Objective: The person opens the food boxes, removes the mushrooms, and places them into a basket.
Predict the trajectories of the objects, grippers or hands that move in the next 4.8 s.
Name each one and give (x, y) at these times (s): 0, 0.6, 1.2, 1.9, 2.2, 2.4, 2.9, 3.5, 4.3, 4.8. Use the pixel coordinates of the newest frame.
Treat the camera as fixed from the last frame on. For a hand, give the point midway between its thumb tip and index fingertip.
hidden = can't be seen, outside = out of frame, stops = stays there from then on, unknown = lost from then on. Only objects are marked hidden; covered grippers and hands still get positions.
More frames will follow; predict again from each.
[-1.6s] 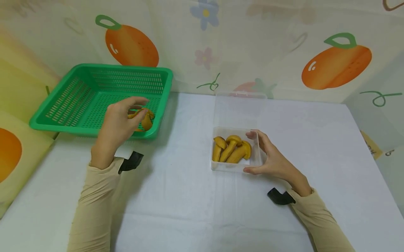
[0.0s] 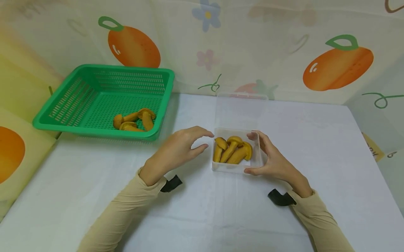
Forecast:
yellow-brown mushroom: (220, 148) (220, 148) (223, 148) (224, 148) (222, 150) (223, 150) (224, 145) (219, 145) (214, 139) (185, 116)
left hand: (206, 141) (221, 148) (221, 148) (221, 143) (219, 139) (220, 139) (216, 133) (211, 135) (207, 139) (177, 117)

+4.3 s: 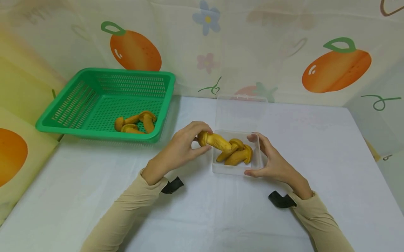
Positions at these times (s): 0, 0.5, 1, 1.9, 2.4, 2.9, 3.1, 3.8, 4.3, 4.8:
yellow-brown mushroom: (214, 141) (185, 118) (158, 107) (129, 105) (127, 106) (126, 107) (128, 108) (134, 105) (137, 99) (137, 99)
left hand: (207, 141) (178, 119) (152, 110) (124, 105) (121, 106) (121, 107) (122, 106) (125, 104) (137, 106) (156, 110)

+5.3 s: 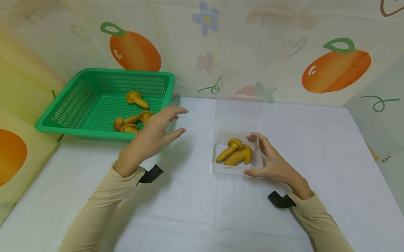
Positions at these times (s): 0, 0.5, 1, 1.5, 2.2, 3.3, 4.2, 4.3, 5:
slender yellow-brown mushroom: (230, 150) (230, 150) (230, 150) (230, 150) (236, 146) (233, 152) (212, 140) (211, 140) (196, 132)
left hand: (183, 121) (206, 132) (224, 140) (235, 146) (232, 148) (232, 157) (209, 141) (208, 142) (193, 134)

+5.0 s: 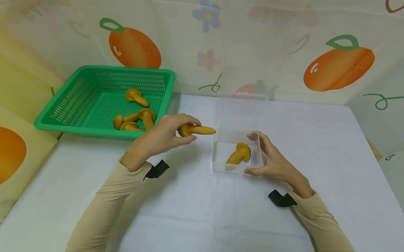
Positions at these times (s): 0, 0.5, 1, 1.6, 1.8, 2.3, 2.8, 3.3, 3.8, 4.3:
slender yellow-brown mushroom: (196, 130) (171, 115) (150, 109) (134, 106) (132, 106) (131, 105) (132, 109) stops
left hand: (194, 133) (169, 117) (149, 110) (133, 107) (130, 108) (129, 107) (129, 108) (130, 106) (146, 109) (176, 119)

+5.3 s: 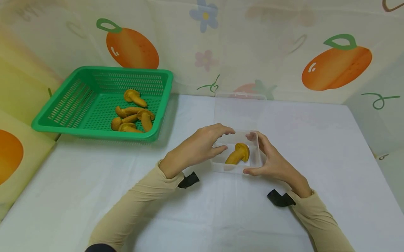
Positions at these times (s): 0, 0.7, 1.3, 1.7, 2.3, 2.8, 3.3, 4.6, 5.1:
thick yellow-brown mushroom: (238, 153) (238, 153) (241, 153) (241, 156) (238, 157) (241, 152) (232, 138) (183, 109) (170, 99)
left hand: (226, 141) (238, 149) (238, 152) (240, 155) (238, 158) (243, 151) (234, 137) (181, 108) (168, 97)

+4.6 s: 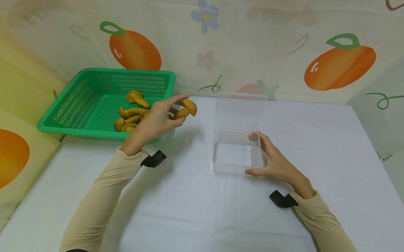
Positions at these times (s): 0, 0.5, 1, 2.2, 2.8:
thick yellow-brown mushroom: (185, 110) (172, 100) (161, 96) (155, 105) (155, 109)
left hand: (183, 108) (170, 98) (159, 94) (151, 104) (153, 101)

